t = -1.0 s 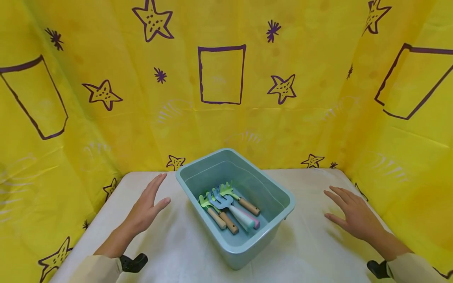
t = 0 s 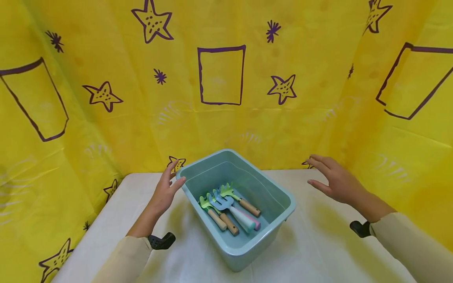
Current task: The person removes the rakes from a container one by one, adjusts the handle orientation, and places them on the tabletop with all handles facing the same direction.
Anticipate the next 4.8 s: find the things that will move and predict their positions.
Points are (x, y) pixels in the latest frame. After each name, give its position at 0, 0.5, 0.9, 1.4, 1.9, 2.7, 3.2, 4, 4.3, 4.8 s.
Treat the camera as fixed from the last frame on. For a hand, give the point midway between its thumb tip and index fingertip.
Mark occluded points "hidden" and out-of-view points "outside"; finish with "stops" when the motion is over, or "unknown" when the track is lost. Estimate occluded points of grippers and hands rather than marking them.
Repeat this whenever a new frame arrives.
light blue hand rake: (234, 210) (234, 210) (234, 210) (234, 210) (234, 210) (234, 210) (234, 210) (235, 206) (236, 201) (235, 195)
right hand: (308, 173) (289, 155) (267, 150) (242, 148) (227, 157) (219, 187) (221, 202) (228, 209) (231, 204) (230, 200)

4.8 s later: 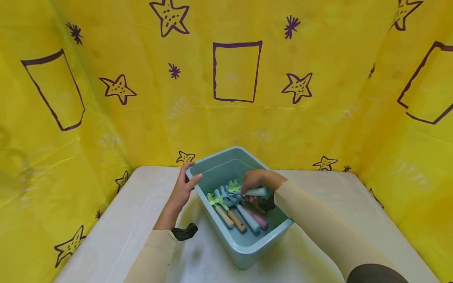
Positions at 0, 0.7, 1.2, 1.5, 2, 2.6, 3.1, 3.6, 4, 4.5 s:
light blue hand rake: (245, 193) (248, 173) (275, 157) (291, 160) (307, 178) (311, 198) (309, 201) (308, 201) (307, 198) (305, 189)
right hand: (240, 198) (246, 177) (272, 161) (288, 164) (303, 182) (311, 202) (310, 204) (315, 219) (314, 215) (313, 205)

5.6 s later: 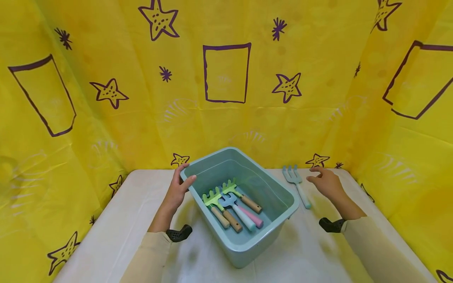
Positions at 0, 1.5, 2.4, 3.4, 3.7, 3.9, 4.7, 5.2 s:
light blue hand rake: (236, 210) (236, 210) (236, 210) (236, 210) (237, 208) (238, 204) (238, 194) (238, 190)
right hand: (307, 175) (230, 156) (223, 189) (230, 208) (232, 212) (233, 210) (234, 195) (235, 193)

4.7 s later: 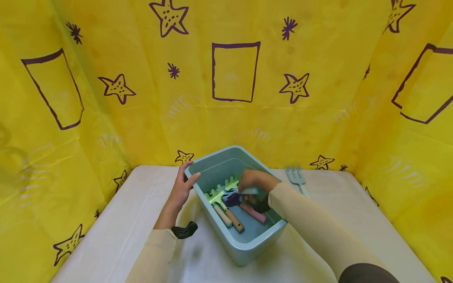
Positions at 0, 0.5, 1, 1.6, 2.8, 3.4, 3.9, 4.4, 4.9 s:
light blue hand rake: (242, 193) (243, 189) (242, 181) (263, 164) (309, 183) (324, 194) (327, 202) stops
right hand: (239, 194) (240, 192) (243, 184) (262, 166) (310, 185) (326, 198) (329, 204) (332, 213) (334, 221)

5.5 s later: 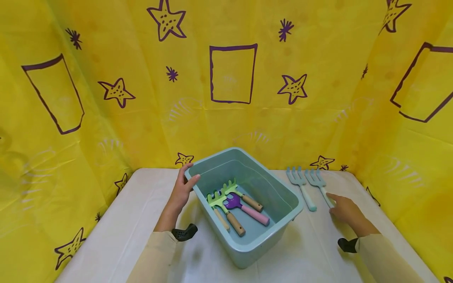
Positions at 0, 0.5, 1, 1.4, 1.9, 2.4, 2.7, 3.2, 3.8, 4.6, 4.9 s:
right hand: (330, 205) (328, 202) (327, 184) (314, 157) (288, 139) (258, 141) (239, 150) (226, 164) (227, 180) (230, 200) (230, 203)

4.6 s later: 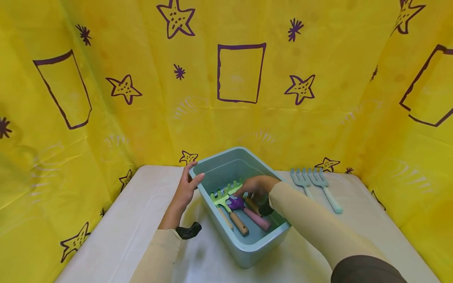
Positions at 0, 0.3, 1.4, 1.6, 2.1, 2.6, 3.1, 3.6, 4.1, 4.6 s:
green rake with wooden handle: (245, 198) (243, 201) (236, 184) (236, 178) (246, 170) (266, 162) (295, 164) (312, 180) (328, 189) (342, 192)
right hand: (234, 200) (234, 202) (233, 185) (233, 181) (245, 175) (266, 167) (295, 169) (311, 183) (327, 191) (343, 197)

